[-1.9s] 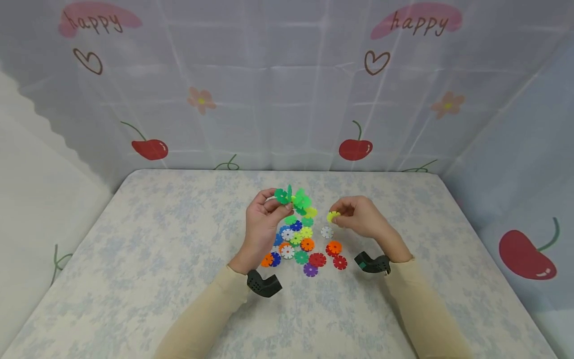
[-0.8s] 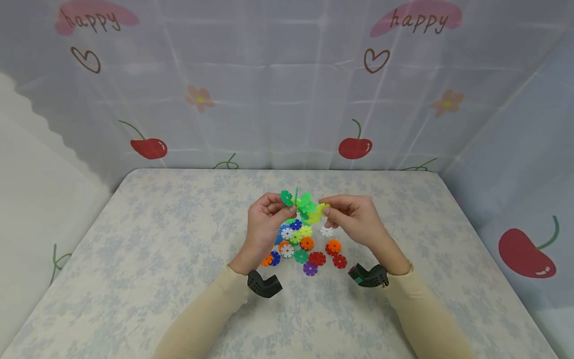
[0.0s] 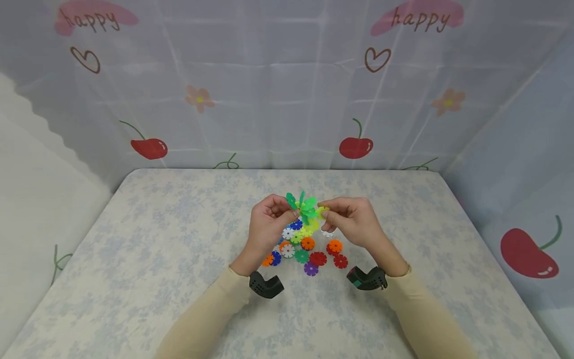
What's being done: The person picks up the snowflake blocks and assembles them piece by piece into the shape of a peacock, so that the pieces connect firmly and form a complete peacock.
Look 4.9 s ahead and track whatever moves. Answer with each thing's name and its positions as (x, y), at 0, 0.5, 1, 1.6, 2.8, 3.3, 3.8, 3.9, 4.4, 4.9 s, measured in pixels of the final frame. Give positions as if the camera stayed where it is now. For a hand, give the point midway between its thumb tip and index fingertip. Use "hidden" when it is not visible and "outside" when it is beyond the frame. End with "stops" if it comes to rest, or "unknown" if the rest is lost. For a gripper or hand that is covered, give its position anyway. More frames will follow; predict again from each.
yellow snowflake block: (323, 212) (323, 212) (322, 212) (317, 207) (312, 209) (310, 209) (312, 206) (313, 209) (318, 219) (316, 218)
yellow snowflake block: (307, 232) (307, 232) (307, 232) (307, 232) (307, 232) (306, 233) (311, 237) (315, 239) (316, 241) (327, 203)
left hand: (298, 211) (297, 214) (297, 212) (293, 206) (288, 201) (286, 199) (287, 199) (288, 201) (297, 206) (295, 205)
right hand: (323, 212) (323, 212) (323, 211) (320, 205) (313, 236) (311, 240) (312, 239) (313, 242) (318, 245) (334, 201)

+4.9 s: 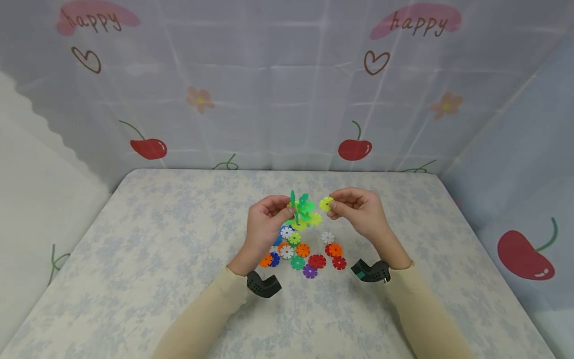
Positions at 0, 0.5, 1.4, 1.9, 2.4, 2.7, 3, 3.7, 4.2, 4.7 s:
green and yellow snowflake block assembly: (304, 209) (307, 209) (297, 204) (293, 199) (297, 202) (302, 210) stops
yellow snowflake block: (326, 204) (324, 209) (311, 201) (305, 188) (312, 200) (314, 211) hidden hidden hidden hidden
yellow snowflake block: (294, 238) (294, 238) (294, 238) (295, 237) (311, 229) (326, 201) (322, 205) (319, 208) stops
left hand: (295, 207) (297, 209) (288, 201) (284, 201) (288, 201) (292, 206) (295, 209) stops
right hand: (333, 203) (331, 208) (320, 203) (295, 237) (313, 229) (331, 200) (330, 204) (325, 209) stops

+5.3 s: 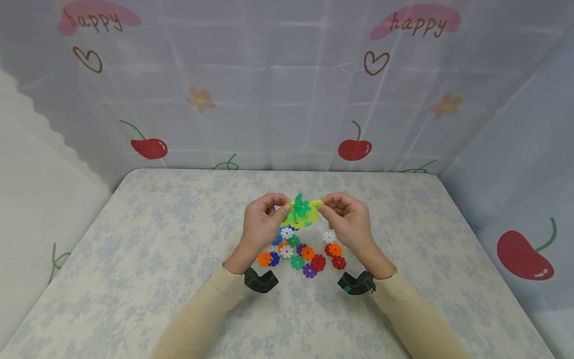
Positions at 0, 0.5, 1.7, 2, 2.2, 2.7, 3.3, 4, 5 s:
green and yellow snowflake block assembly: (300, 210) (301, 211) (286, 194) (286, 195) (286, 195) (283, 195) (278, 192) (284, 196) (305, 220)
yellow snowflake block: (316, 203) (315, 208) (297, 188) (297, 187) (295, 183) (283, 175) (279, 172) (286, 176) hidden
white snowflake block: (329, 236) (329, 236) hidden hidden hidden hidden hidden (325, 230) (317, 211)
white snowflake block: (287, 232) (287, 232) (287, 232) (287, 232) (286, 232) (295, 239) (300, 239) stops
left hand: (292, 206) (293, 207) (277, 193) (276, 193) (275, 192) (272, 190) (266, 188) (272, 191) (300, 219)
right hand: (322, 207) (322, 211) (309, 211) (296, 227) (292, 235) (303, 249) (326, 233) (329, 231) (324, 210)

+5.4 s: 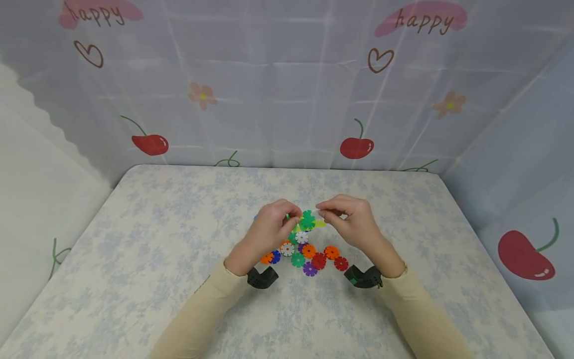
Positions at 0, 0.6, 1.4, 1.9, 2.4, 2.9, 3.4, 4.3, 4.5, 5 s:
green and yellow snowflake block assembly: (307, 221) (309, 219) (308, 218) (299, 213) (294, 201) (299, 209) (304, 217) stops
white snowflake block: (317, 212) (316, 210) (317, 208) (331, 194) (323, 237) (325, 238) stops
dark blue snowflake block: (306, 226) (306, 226) (306, 226) (306, 226) (306, 226) (316, 234) (322, 203) (315, 206) (319, 203) (312, 207)
left hand: (303, 220) (304, 216) (303, 215) (296, 210) (286, 198) (292, 206) (300, 214) stops
right hand: (321, 212) (320, 210) (324, 207) (338, 194) (321, 230) (315, 237) (328, 201) (322, 205) (324, 203) (320, 207)

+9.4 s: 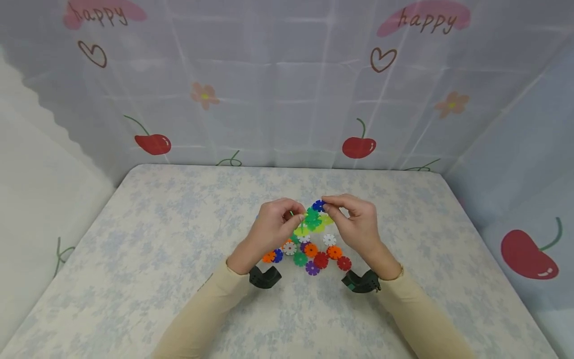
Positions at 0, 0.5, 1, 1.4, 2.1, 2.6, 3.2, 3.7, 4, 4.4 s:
green and yellow snowflake block assembly: (312, 219) (304, 211) (304, 210) (305, 212) (307, 214) (307, 218) (311, 223) (313, 223) (303, 215) (296, 207)
dark blue snowflake block: (319, 205) (328, 236) hidden hidden hidden (325, 249) stops
orange snowflake block: (311, 250) (311, 250) (309, 248) (302, 254) (306, 251) (334, 205) (322, 212) (320, 211) (328, 204) (322, 240)
left hand: (306, 217) (297, 208) (297, 207) (298, 208) (299, 210) (302, 213) (306, 219) (308, 219) (299, 212) (290, 203)
right hand: (329, 202) (328, 229) (312, 250) (308, 251) (306, 253) (332, 211) (326, 209) (325, 209) (331, 205) (319, 237)

